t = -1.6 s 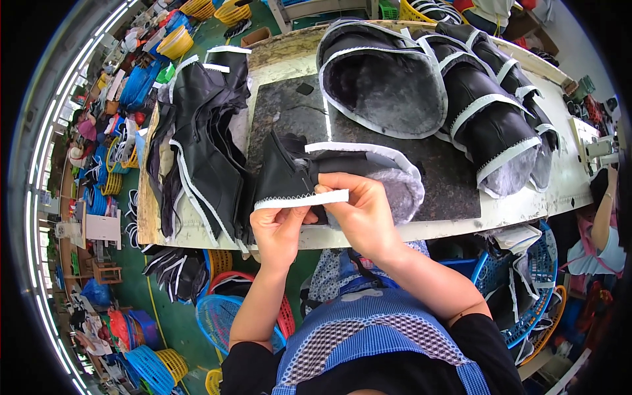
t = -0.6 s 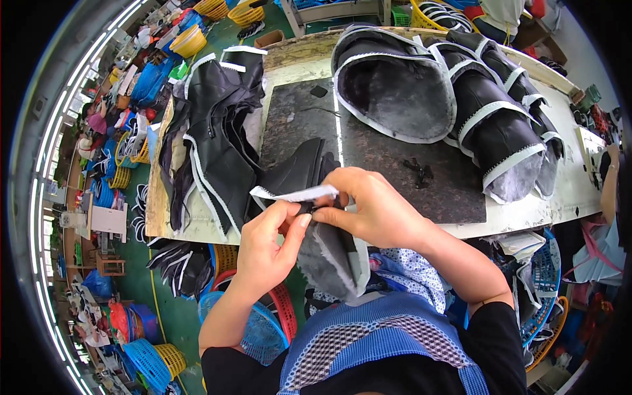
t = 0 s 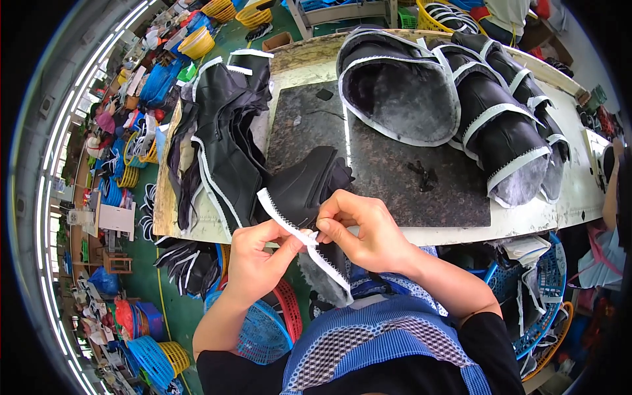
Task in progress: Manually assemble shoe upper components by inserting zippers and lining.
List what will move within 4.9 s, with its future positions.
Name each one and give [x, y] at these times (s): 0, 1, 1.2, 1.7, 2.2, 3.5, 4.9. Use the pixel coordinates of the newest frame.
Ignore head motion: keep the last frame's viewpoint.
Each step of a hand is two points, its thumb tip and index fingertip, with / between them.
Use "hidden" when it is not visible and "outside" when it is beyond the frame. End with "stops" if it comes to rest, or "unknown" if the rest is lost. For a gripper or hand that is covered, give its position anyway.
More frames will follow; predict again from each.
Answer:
black fur-lined boot upper with white trim: [311, 212] [303, 217] [302, 220] [306, 214] [306, 218] [313, 236] [306, 232]
small black zipper slider: [316, 231] [316, 231] [313, 233] hidden hidden [347, 183] [323, 271]
left hand: [303, 235]/[304, 231] [301, 246]/[307, 241] [303, 249]/[309, 243] [314, 249]/[313, 246] [304, 242]/[312, 236] [319, 277]/[319, 259] [320, 277]/[323, 259]
right hand: [322, 222]/[328, 222] [327, 229]/[318, 202] [329, 235]/[318, 218] [328, 236]/[330, 226] [323, 218]/[329, 216] [348, 192]/[353, 183] [324, 268]/[325, 260]

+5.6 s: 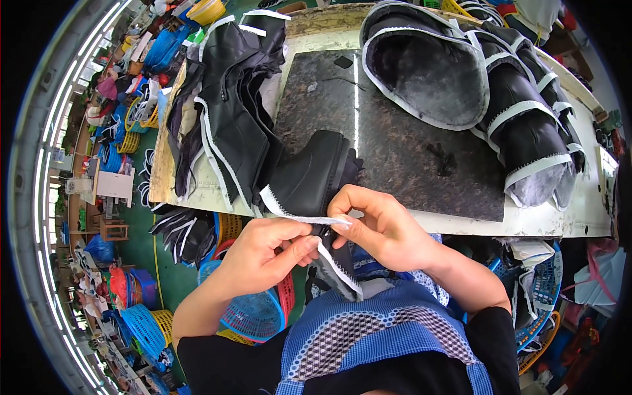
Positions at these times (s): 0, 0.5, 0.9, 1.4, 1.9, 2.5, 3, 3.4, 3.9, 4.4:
black fur-lined boot upper with white trim: [314, 202] [313, 203] [317, 197] [315, 195] [327, 213] [309, 216] [390, 125] [448, 80] [438, 99] [438, 99]
black fur-lined boot upper with white trim: [233, 107] [233, 107] [233, 107] [233, 107] [233, 107] [233, 107] [233, 107] [233, 107] [233, 107] [244, 115]
small black zipper slider: [324, 231] [329, 232] [335, 223] [325, 223] [360, 166] [333, 152] hidden hidden hidden hidden
left hand: [316, 244]/[312, 247] [319, 251]/[321, 248] [319, 243]/[325, 240] [318, 236]/[324, 232] [324, 260]/[328, 228] [310, 248]/[301, 214] [395, 158]/[397, 149] [461, 86]/[453, 65] [416, 163]/[427, 136] [237, 140]/[212, 128]
right hand: [336, 220]/[334, 224] [335, 231]/[340, 233] [342, 217]/[348, 219] [333, 219]/[336, 217] [365, 170]/[367, 159] [426, 163]/[441, 138] [420, 174]/[422, 157] [417, 176]/[418, 159] [431, 167]/[433, 152] [449, 153]/[448, 147]

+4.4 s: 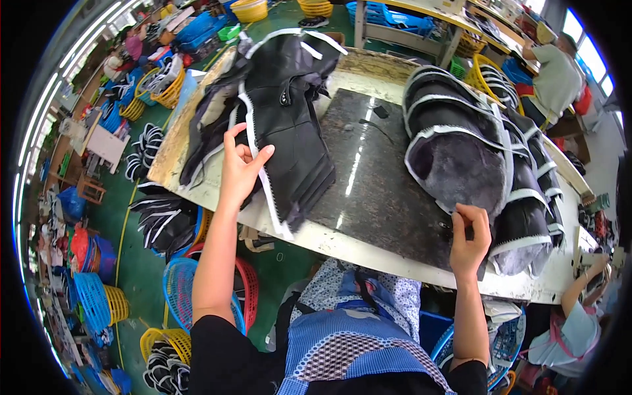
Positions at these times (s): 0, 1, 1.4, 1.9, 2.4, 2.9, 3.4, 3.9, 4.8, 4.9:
black fur-lined boot upper with white trim: [286, 128] [323, 160] [323, 160] [323, 160] [325, 162] [322, 157] [322, 152] [334, 151] [343, 151] [343, 150]
small black zipper slider: hidden [400, 269] [400, 270] [401, 272] [434, 266] [397, 235] [399, 234] [429, 235] hidden hidden
left hand: [268, 149]/[246, 128] [402, 280]/[407, 266] [399, 301]/[404, 289] [391, 274]/[398, 275] [365, 253]/[374, 239] [367, 245]/[368, 235] [367, 237]/[369, 236] [392, 235]/[396, 229] [411, 231]/[414, 224] [412, 231]/[414, 224]
right hand: [454, 215]/[455, 209] [407, 268]/[413, 263] [402, 289]/[406, 272] [400, 283]/[400, 270] [440, 263]/[435, 263] [402, 233]/[398, 234] [404, 233]/[398, 234] [429, 238]/[429, 233] [421, 243]/[429, 239] [423, 238]/[430, 234]

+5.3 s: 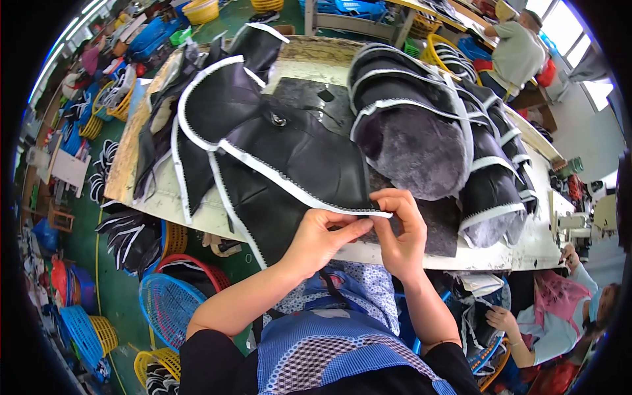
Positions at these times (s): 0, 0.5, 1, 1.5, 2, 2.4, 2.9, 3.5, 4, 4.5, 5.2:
black fur-lined boot upper with white trim: [276, 141] [211, 25] [182, 156] [160, 150] [337, 161] [344, 172] [336, 161] [317, 166] [313, 167] [317, 170] [321, 172]
right hand: [377, 215]/[379, 209] [333, 181]/[361, 127] [277, 182]/[281, 159] [270, 181]/[274, 160] [379, 188]/[382, 173] [387, 186]/[393, 184] [393, 189]/[392, 180] [359, 198]/[347, 209] [355, 174]/[342, 175] [336, 178]/[325, 183] [336, 196]/[333, 187]

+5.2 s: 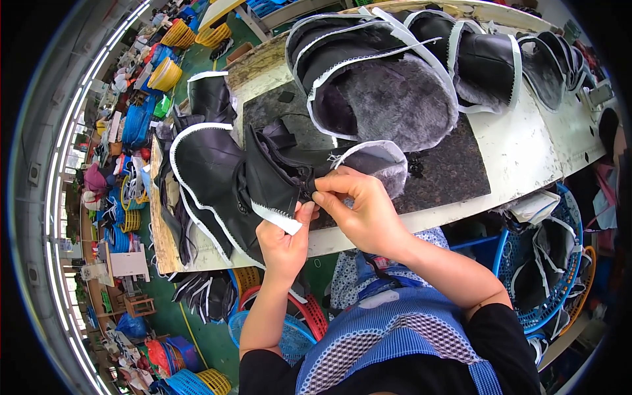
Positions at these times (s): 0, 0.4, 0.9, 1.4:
black fur-lined boot upper with white trim: [311, 173] [313, 172] [306, 182] [309, 196]
left hand: [311, 209]/[306, 205] [314, 199]/[317, 208] [302, 202]/[297, 194] [312, 217]/[308, 213]
right hand: [322, 196]/[317, 187] [322, 197]/[317, 190] [326, 188]/[319, 168] [324, 198]/[332, 199]

